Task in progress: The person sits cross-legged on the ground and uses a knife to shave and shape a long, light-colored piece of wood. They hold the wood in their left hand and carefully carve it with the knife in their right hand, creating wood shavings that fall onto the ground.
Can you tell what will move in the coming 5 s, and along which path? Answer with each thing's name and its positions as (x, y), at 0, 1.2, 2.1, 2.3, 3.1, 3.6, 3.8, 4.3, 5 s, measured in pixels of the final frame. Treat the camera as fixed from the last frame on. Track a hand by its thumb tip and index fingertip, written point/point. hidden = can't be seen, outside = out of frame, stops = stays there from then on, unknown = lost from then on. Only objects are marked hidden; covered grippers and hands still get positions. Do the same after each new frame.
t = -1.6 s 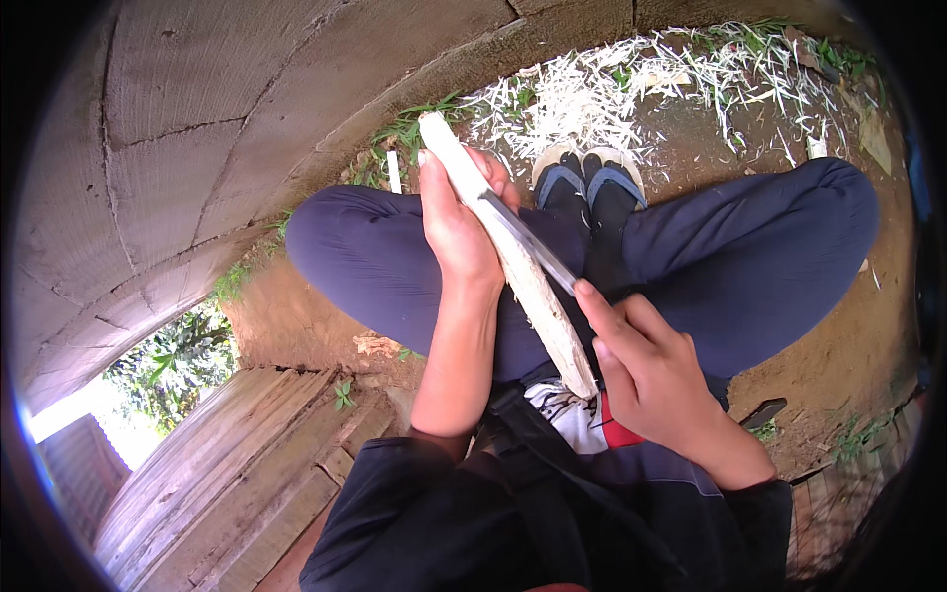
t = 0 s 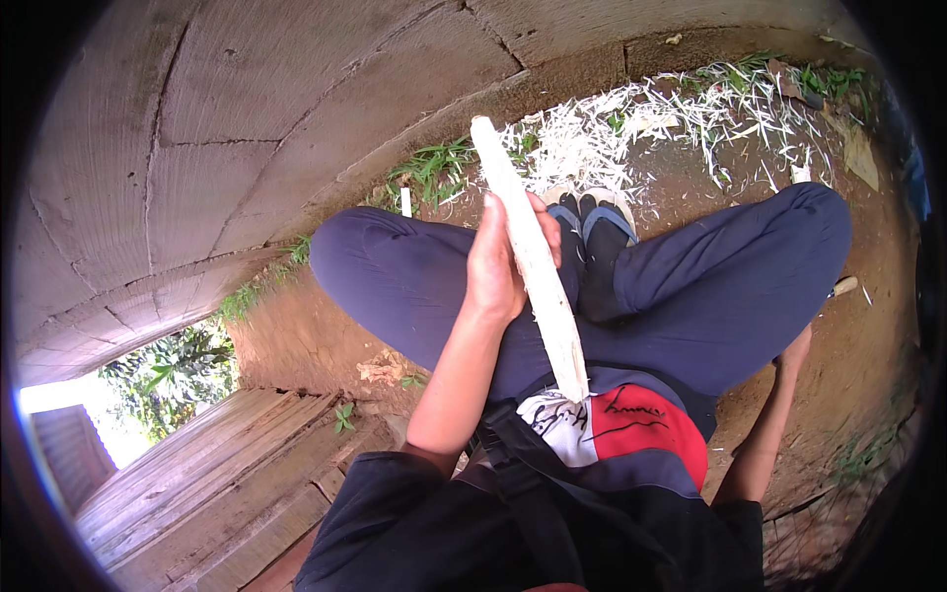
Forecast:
long pale piece of wood: (533, 259) (522, 327) (515, 246) (520, 253) (529, 263) (585, 297) (553, 281) stops
curved knife with wooden handle: (840, 287) (910, 341) (596, 230) (594, 230) (576, 239) (628, 142) (603, 240) (594, 266) (604, 242)
left hand: (480, 192)/(538, 205) (510, 287)/(546, 301) (480, 183)/(522, 195) (488, 190)/(534, 212) (499, 198)/(542, 222) (567, 238)/(593, 280) (535, 226)/(570, 262) stops
right hand: (794, 310)/(802, 304) (896, 341)/(896, 347) (592, 243)/(610, 237) (593, 241)/(610, 231) (592, 266)/(551, 232) (642, 189)/(618, 144) (625, 258)/(597, 219) (615, 276)/(583, 243) (619, 253)/(589, 226)

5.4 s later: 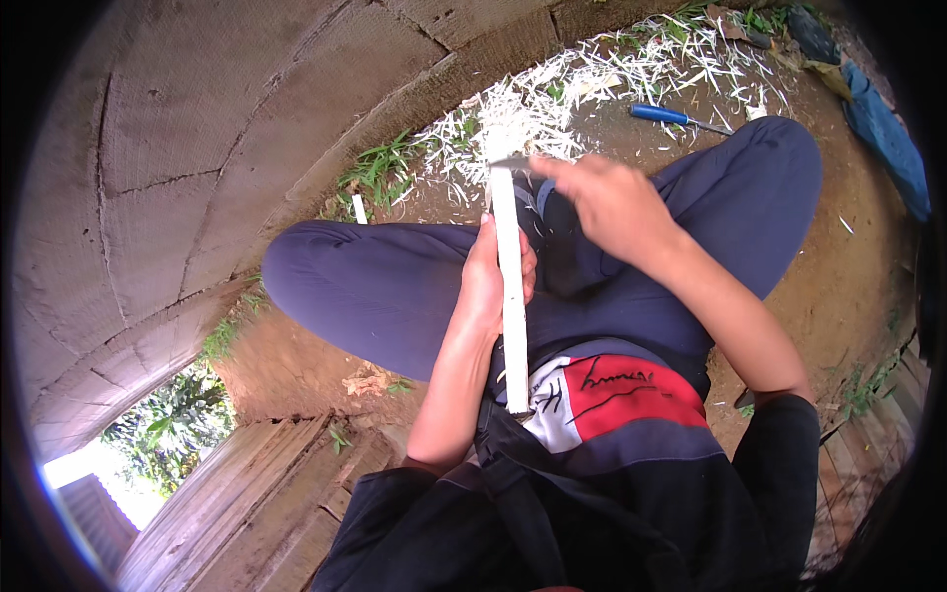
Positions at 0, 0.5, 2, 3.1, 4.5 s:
long pale piece of wood: (511, 269) (502, 270) (492, 266) (511, 267) (488, 262)
curved knife with wooden handle: (555, 173) (542, 210) (528, 162) (564, 122) (560, 253)
left hand: (481, 214)/(518, 246) (480, 217)/(512, 245) (462, 225)/(512, 257) (479, 221)/(523, 255) (439, 226)/(504, 226)
right hand: (570, 186)/(545, 165) (557, 221)/(534, 194) (563, 199)/(515, 154) (583, 157)/(547, 113) (575, 264)/(546, 228)

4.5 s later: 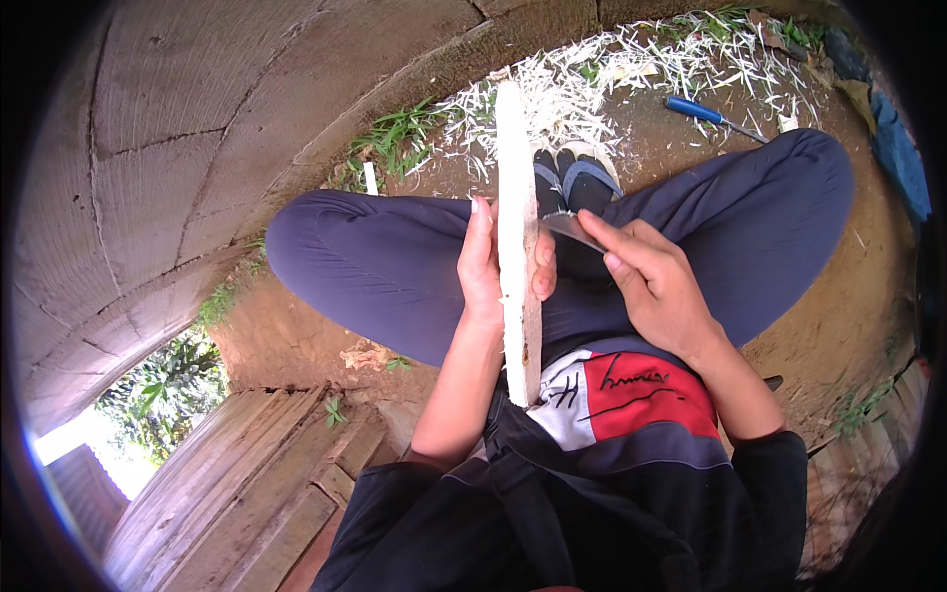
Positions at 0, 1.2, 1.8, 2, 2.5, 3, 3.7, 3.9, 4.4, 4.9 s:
long pale piece of wood: (518, 244) (532, 255) (536, 255) (533, 260) (512, 250) (483, 249) (536, 248) (536, 247) (540, 254) (543, 255)
curved knife with wooden handle: (598, 243) (577, 269) (584, 239) (575, 251) (583, 299) (588, 360) (594, 296) (586, 316) (607, 243) (595, 237)
left hand: (467, 201)/(538, 207) (513, 217)/(544, 224) (516, 223)/(542, 230) (519, 229)/(545, 230) (490, 211)/(517, 221) (417, 211)/(493, 205) (510, 194)/(534, 209) (510, 191)/(548, 211) (515, 202)/(558, 227) (514, 203)/(562, 232)
right hand: (611, 256)/(586, 214) (598, 278)/(558, 241) (603, 244)/(572, 209) (594, 261)/(561, 224) (592, 310)/(565, 271) (590, 374)/(565, 336) (604, 318)/(589, 292) (602, 322)/(585, 298) (615, 261)/(599, 237) (617, 260)/(577, 230)

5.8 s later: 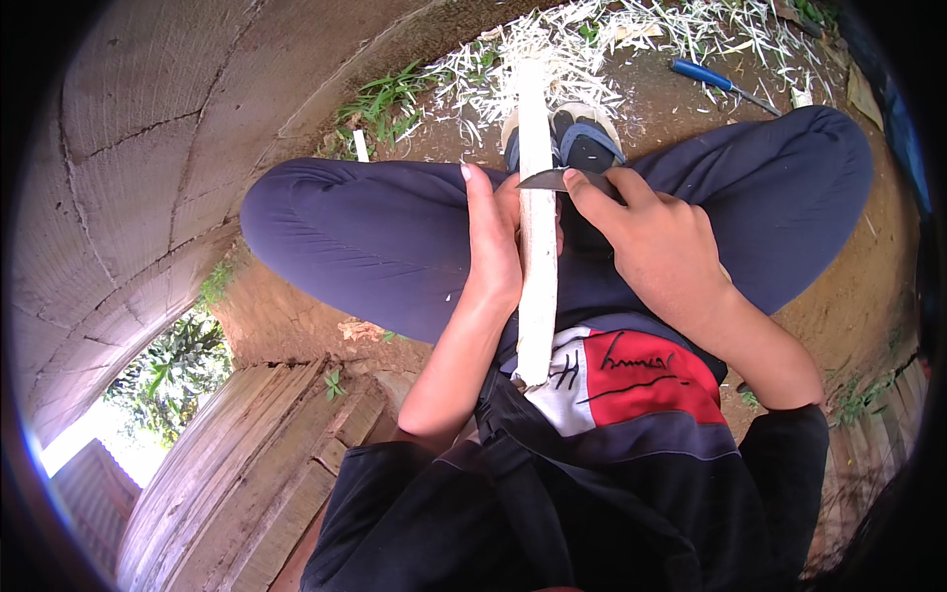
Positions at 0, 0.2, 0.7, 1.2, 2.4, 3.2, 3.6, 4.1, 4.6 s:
long pale piece of wood: (537, 222) (533, 222) (533, 225) (532, 216) (531, 219) (530, 221) (540, 224) (555, 231) (345, 185)
curved knife with wooden handle: (599, 189) (595, 189) (590, 169) (583, 188) (586, 200) (584, 205) (600, 176) (619, 145) (661, 186)
left hand: (464, 161)/(557, 186) (461, 168)/(556, 187) (534, 194)/(551, 181) (533, 191)/(549, 174) (539, 187)/(550, 180) (562, 203)/(546, 180) (572, 214)/(554, 187) (589, 234)/(571, 196) (355, 212)/(364, 118)
right hand: (615, 215)/(584, 184) (607, 212)/(577, 179) (612, 184)/(580, 154) (590, 217)/(566, 175) (603, 224)/(570, 177) (604, 226)/(567, 181) (613, 195)/(579, 149) (628, 166)/(595, 117) (649, 148)/(634, 95)

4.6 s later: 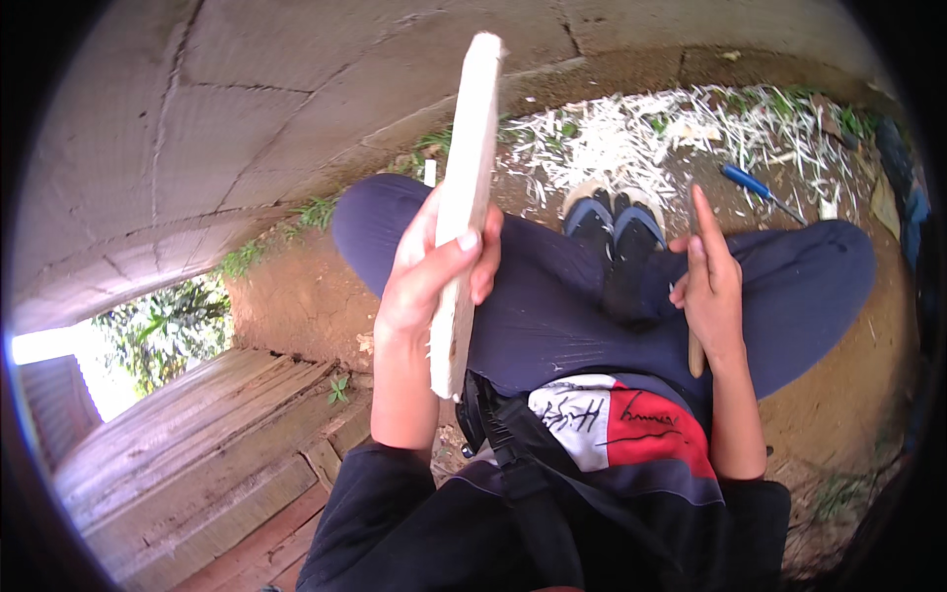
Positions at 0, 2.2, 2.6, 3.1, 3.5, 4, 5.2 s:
long pale piece of wood: (465, 215) (526, 343) (526, 343) (527, 343) (532, 347) (534, 348) (531, 224)
curved knife with wooden handle: (697, 274) (600, 341) (629, 290) (612, 302) (607, 312) (607, 317) (674, 197)
left hand: (480, 241)/(485, 163) (530, 351)/(528, 344) (531, 351)/(527, 346) (534, 352)/(530, 347) (544, 366)/(532, 348) (551, 367)/(535, 342) (513, 143)/(518, 147)
right hand: (693, 242)/(690, 195) (566, 356)/(557, 338) (593, 299)/(584, 282) (575, 310)/(570, 295) (572, 332)/(567, 309) (573, 335)/(562, 318) (652, 189)/(659, 160)

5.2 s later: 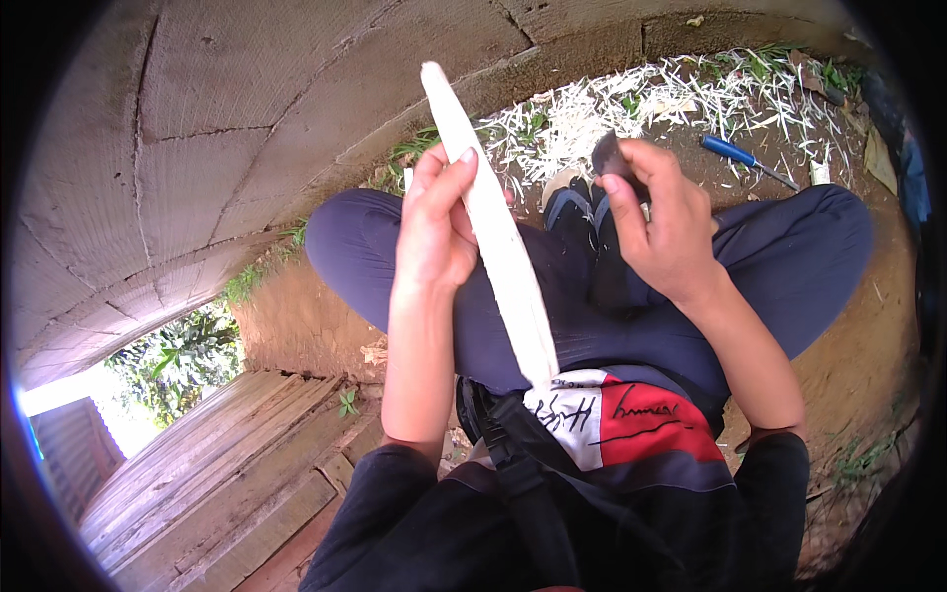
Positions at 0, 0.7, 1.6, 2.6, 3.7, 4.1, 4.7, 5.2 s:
long pale piece of wood: (494, 229) (512, 263) (520, 268) (516, 273) (529, 280) (530, 282) (550, 293) (550, 293)
curved knife with wooden handle: (639, 185) (594, 235) (594, 238) (577, 254) (584, 239) (578, 233) (598, 220) (607, 251)
left hand: (465, 150)/(473, 152) (484, 188)/(525, 177) (508, 191)/(542, 197) (478, 195)/(527, 208) (500, 209)/(527, 217) (506, 222)/(536, 222) (533, 226)/(567, 260) (526, 223)/(573, 253)
right hand: (615, 179)/(619, 148) (584, 249)/(556, 211) (596, 248)/(557, 213) (578, 261)/(542, 237) (585, 248)/(558, 222) (587, 228)/(563, 204) (606, 224)/(576, 199) (613, 259)/(586, 235)

